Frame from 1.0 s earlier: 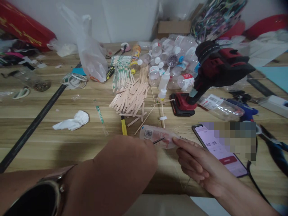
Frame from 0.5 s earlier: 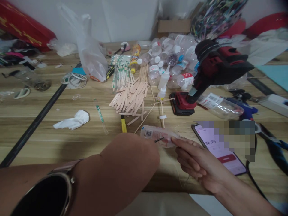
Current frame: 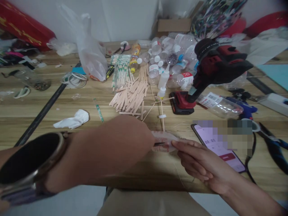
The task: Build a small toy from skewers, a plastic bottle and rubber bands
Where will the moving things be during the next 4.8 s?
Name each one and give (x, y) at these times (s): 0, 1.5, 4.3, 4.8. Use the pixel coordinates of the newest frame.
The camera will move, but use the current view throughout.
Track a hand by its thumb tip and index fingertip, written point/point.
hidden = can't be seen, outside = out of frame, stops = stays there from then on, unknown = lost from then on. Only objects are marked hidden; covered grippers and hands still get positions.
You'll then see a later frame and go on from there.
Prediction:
small clear plastic bottle with barcode label: (164, 141) (153, 165) (167, 139) (161, 147)
right hand: (170, 142)/(174, 153) (167, 159)/(171, 169) (164, 143)/(170, 152) (164, 143)/(169, 153)

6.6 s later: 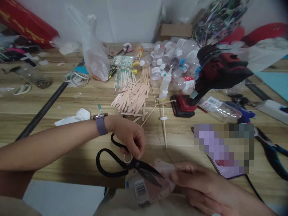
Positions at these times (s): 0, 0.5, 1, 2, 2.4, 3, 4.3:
small clear plastic bottle with barcode label: (152, 184) (154, 169) (164, 138) (169, 130) (171, 128) (168, 130) (166, 133)
black scissors: (131, 164) (122, 161) (138, 157) (149, 158) (146, 156) (145, 157) (142, 157)
thin pale string: (166, 151) (163, 145) (166, 149) (174, 158) (177, 165) stops
left hand: (140, 159)/(131, 161) (132, 152)/(121, 155) (135, 150)/(127, 163) (147, 148)/(141, 162) (145, 146)/(138, 160) (142, 144)/(136, 159) (142, 140)/(134, 153)
right hand: (169, 173)/(172, 187) (172, 167)/(174, 178) (176, 143)/(174, 154) (178, 138)/(168, 143) (177, 139)/(166, 142) (179, 139)/(164, 142) (175, 142)/(162, 143)

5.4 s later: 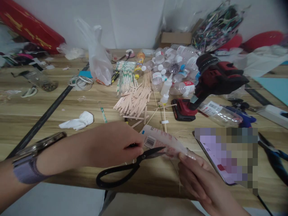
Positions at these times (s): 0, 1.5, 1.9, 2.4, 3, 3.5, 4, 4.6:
small clear plastic bottle with barcode label: (164, 143) (163, 142) (160, 145) (166, 141) (166, 138) (166, 136) (166, 135) (168, 134)
black scissors: (135, 162) (140, 161) (143, 163) (144, 165) (147, 163) (149, 161) (152, 159) (139, 155)
thin pale string: (178, 177) (177, 170) (177, 172) (176, 171) (176, 169) (174, 165) (172, 162) (173, 161)
left hand: (138, 147)/(127, 158) (142, 150)/(130, 162) (142, 155)/(133, 168) (139, 157)/(132, 173) (143, 155)/(136, 170) (144, 153)/(138, 169) (148, 153)/(143, 169) (133, 148)/(129, 162)
right hand: (175, 151)/(170, 161) (177, 147)/(180, 161) (177, 151)/(183, 168) (180, 149)/(183, 162) (178, 146)/(181, 160) (177, 145)/(183, 160) (176, 144)/(183, 162) (178, 142)/(178, 153)

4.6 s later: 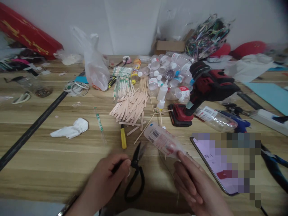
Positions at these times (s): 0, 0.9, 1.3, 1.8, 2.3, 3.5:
small clear plastic bottle with barcode label: (165, 142) (160, 144) (160, 143) (159, 143) (157, 144) (162, 145)
black scissors: (135, 166) (97, 147) stops
thin pale string: (170, 172) hidden hidden hidden hidden (166, 160)
left hand: (128, 158)/(124, 174) (152, 153)/(154, 150) (157, 151)/(157, 150) (154, 151)/(156, 157) (156, 155)/(159, 150) (148, 152)/(151, 157)
right hand: (175, 151)/(176, 163) (168, 150)/(163, 160) (169, 151)/(156, 153) (168, 152)/(160, 161) (167, 151)/(155, 154) (172, 152)/(164, 164)

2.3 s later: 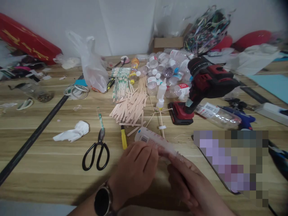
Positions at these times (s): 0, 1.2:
left hand: (155, 155)/(159, 151) (148, 153)/(151, 158)
right hand: (167, 151)/(155, 154) (172, 152)/(165, 165)

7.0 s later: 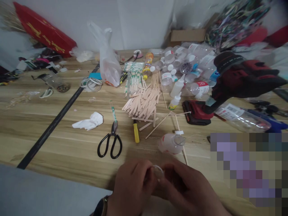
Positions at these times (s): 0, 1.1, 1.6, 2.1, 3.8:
white plastic ring: (158, 173) (165, 178) (166, 177) (169, 188) (150, 175)
left hand: (146, 168)/(151, 174) (167, 177)/(159, 182) (159, 177)/(158, 182) (170, 190)/(160, 196) (154, 169)/(146, 173)
right hand: (163, 177)/(159, 176) (171, 171)/(163, 176) (169, 169)/(168, 182) (169, 181)/(175, 195) (166, 183)/(156, 176)

